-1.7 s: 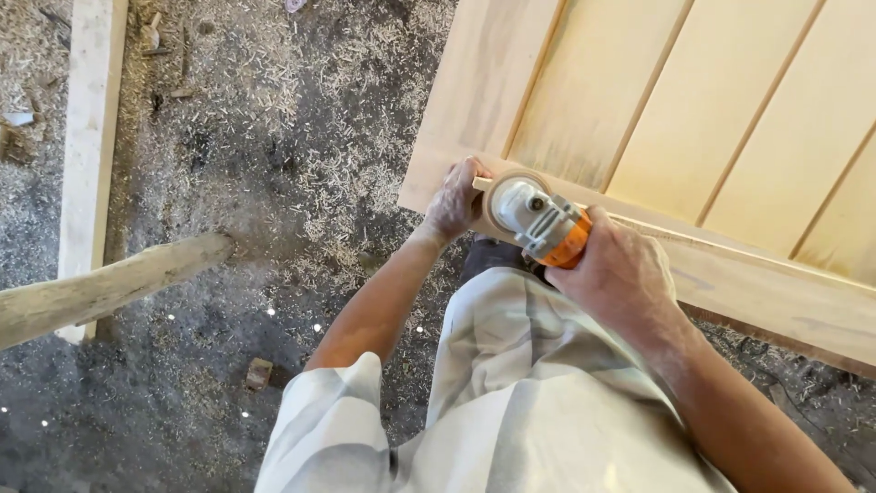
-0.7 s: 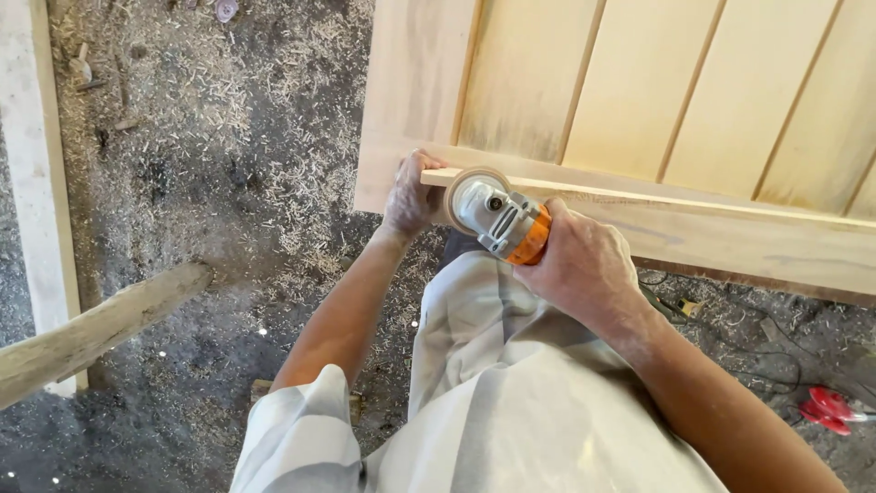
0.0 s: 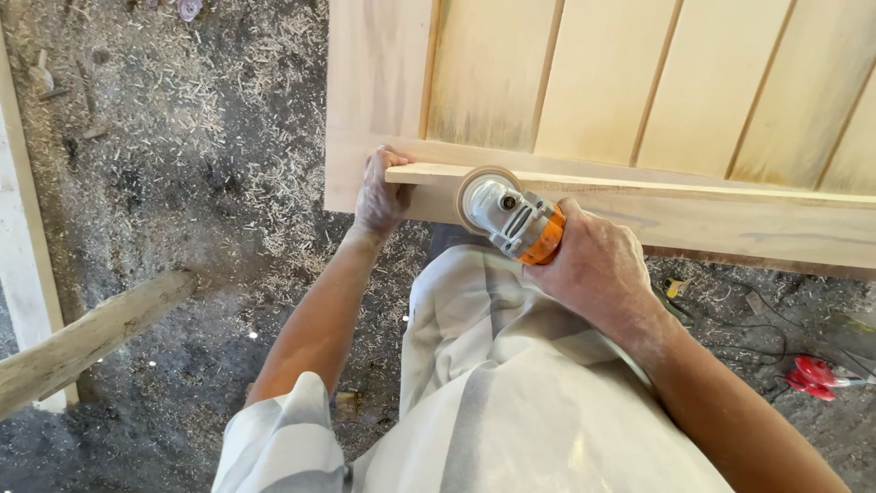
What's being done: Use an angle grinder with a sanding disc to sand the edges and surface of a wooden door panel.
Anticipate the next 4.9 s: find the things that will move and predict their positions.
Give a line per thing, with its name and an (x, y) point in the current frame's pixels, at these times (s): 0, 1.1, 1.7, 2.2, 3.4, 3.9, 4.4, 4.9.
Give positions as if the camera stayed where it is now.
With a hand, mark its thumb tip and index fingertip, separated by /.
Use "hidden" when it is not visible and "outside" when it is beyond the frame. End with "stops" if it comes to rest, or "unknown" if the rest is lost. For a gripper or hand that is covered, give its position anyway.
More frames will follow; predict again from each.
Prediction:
orange and grey angle grinder: (520, 223) (614, 224) (644, 231) (661, 232) (719, 241) (857, 281) (828, 290) (841, 268)
long thin wooden plank: (684, 190) (728, 192) (744, 195) (739, 194) (727, 195) (710, 191) (704, 207) (695, 189)
left hand: (415, 169)/(403, 162) (417, 164)/(406, 162) (409, 164)/(404, 162) (403, 164)/(392, 162) (391, 163)/(370, 159) (383, 159)/(366, 151) (382, 171)/(380, 155) (399, 153)/(396, 148)
right hand: (525, 266)/(554, 229) (613, 264)/(643, 233) (642, 271)/(674, 240) (659, 270)/(693, 243) (718, 280)/(748, 249) (816, 312)/(840, 293) (790, 322)/(809, 303) (807, 301)/(824, 279)

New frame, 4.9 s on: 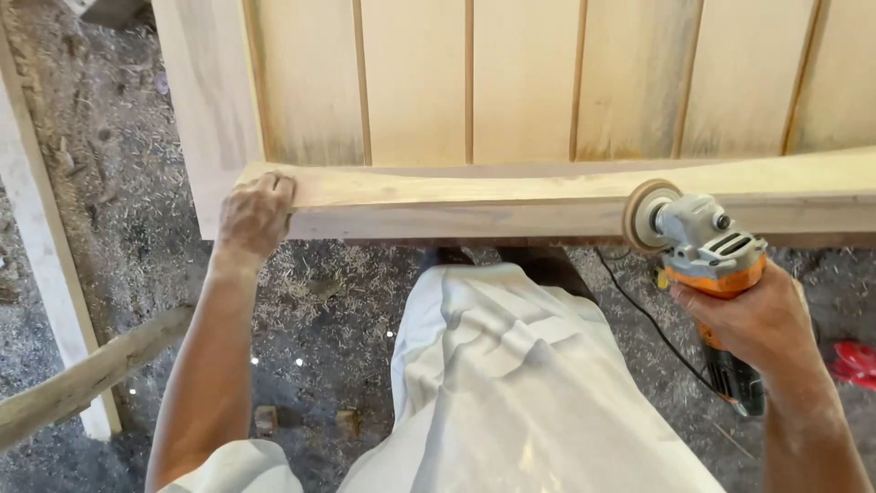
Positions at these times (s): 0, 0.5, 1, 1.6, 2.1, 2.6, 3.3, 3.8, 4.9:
orange and grey angle grinder: (710, 256) (743, 261) (689, 264) (556, 239) (565, 239) (598, 235) (627, 234) (689, 232) (780, 238)
long thin wooden plank: (589, 186) (612, 168) (609, 182) (607, 190) (609, 190) (608, 189) (588, 192) (610, 188) (677, 178)
left hand: (285, 196)/(284, 191) (334, 178)/(326, 186) (452, 173)/(433, 193) (455, 182)/(440, 202) (455, 182)/(435, 203) (443, 188)/(422, 202) (398, 202)/(385, 200) (395, 200)/(389, 192) (596, 176)/(571, 190)
right hand: (678, 295)/(701, 268) (714, 301)/(738, 281) (661, 303)/(689, 275) (552, 277)/(585, 251) (565, 279)/(594, 248) (594, 276)/(624, 246) (625, 269)/(660, 244) (688, 271)/(720, 241) (776, 273)/(808, 242)

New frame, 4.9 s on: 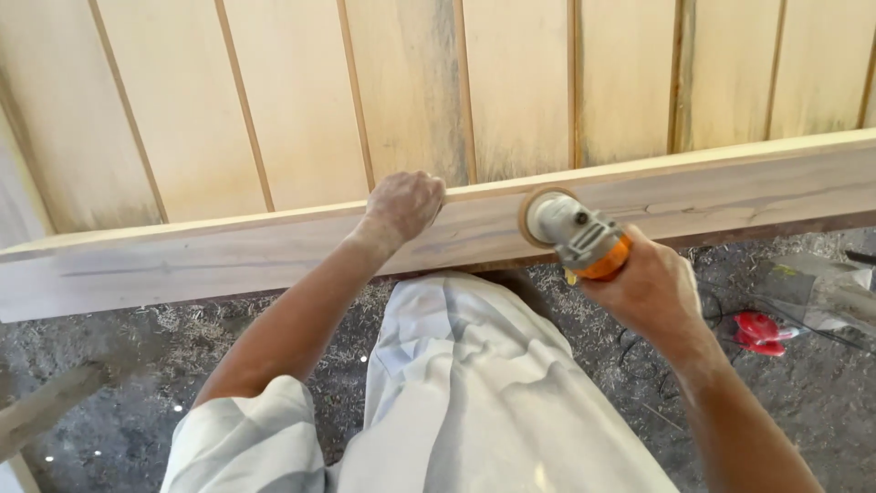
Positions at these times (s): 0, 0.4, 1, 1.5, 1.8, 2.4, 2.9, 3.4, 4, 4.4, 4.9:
orange and grey angle grinder: (586, 241) (534, 234) (575, 230) (641, 229) (685, 224) (741, 239) (532, 229) (579, 233) (667, 235) (767, 232) (835, 221)
long thin wooden plank: (513, 186) (533, 195) (520, 192) (544, 192) (549, 187) (538, 194) (536, 194) (554, 197) (553, 196) (571, 197) (591, 193)
left hand: (439, 190)/(418, 205) (442, 199)/(426, 203) (408, 208)/(383, 218) (414, 215)/(392, 218) (411, 215)/(391, 213) (415, 210)/(397, 212) (418, 217)/(394, 221) (421, 213)/(398, 220) (431, 225)/(411, 223) (520, 209)/(497, 212) (576, 204)/(555, 206)
right hand: (584, 275)/(610, 242) (533, 265)/(561, 236) (576, 271)/(603, 238) (645, 262)/(670, 233) (686, 261)/(713, 230) (730, 274)/(752, 243) (545, 266)/(563, 228) (587, 264)/(614, 235) (679, 268)/(703, 239) (764, 267)/(796, 234) (828, 261)/(858, 228)

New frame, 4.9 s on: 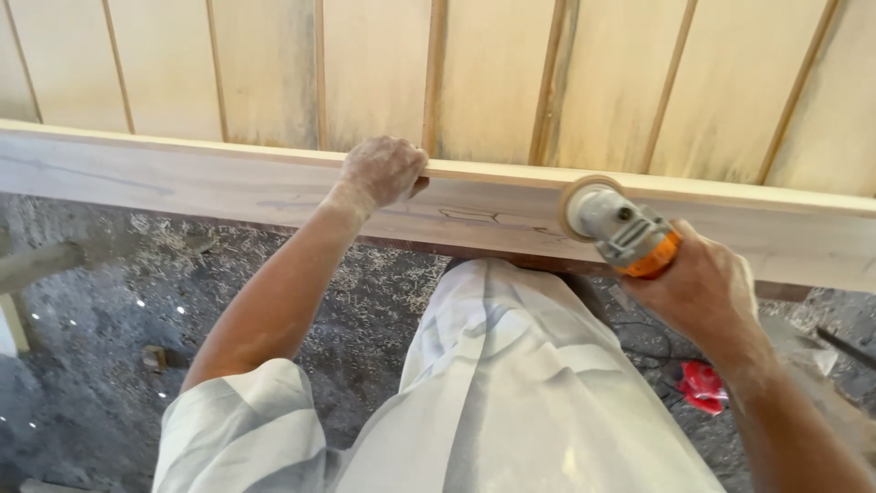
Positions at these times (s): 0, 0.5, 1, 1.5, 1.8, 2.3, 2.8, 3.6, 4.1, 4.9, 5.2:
orange and grey angle grinder: (631, 237) (504, 192) (594, 215) (713, 225) (772, 236) (829, 240) (679, 235) (727, 224) (809, 227) (845, 228) (873, 230)
long thin wooden plank: (438, 168) (443, 157) (462, 161) (504, 168) (513, 170) (498, 168) (519, 172) (514, 163) (506, 166) (470, 163) (465, 163)
left hand: (420, 176)/(397, 174) (421, 166)/(401, 170) (395, 168)/(369, 163) (400, 181)/(383, 168) (395, 184)/(391, 159) (374, 180)/(369, 156) (478, 175)/(462, 180) (462, 165)/(450, 162) (427, 172)/(422, 156) (368, 174)/(367, 152) (361, 175)/(361, 155)
right hand: (611, 277)/(653, 250) (509, 228)/(542, 206) (595, 250)/(628, 225) (712, 260)/(748, 239) (768, 269)/(807, 250) (817, 286)/(859, 255) (677, 272)/(710, 240) (723, 262)/(765, 237) (803, 263)/(845, 243) (832, 265)/outside (854, 271)/outside

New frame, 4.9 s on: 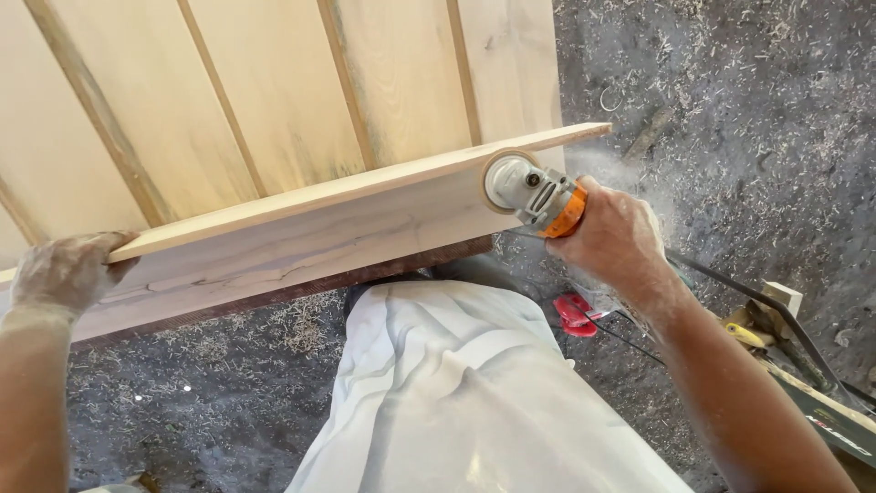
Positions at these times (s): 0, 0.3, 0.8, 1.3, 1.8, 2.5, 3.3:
orange and grey angle grinder: (546, 199) (571, 193) (602, 185) (673, 164) (578, 201) (606, 191) (723, 215)
right hand: (546, 235)/(573, 206) (569, 233)/(594, 200) (599, 226)/(628, 200) (656, 214)/(677, 187) (575, 242)/(602, 212) (599, 230)/(624, 199) (688, 242)/(712, 230)

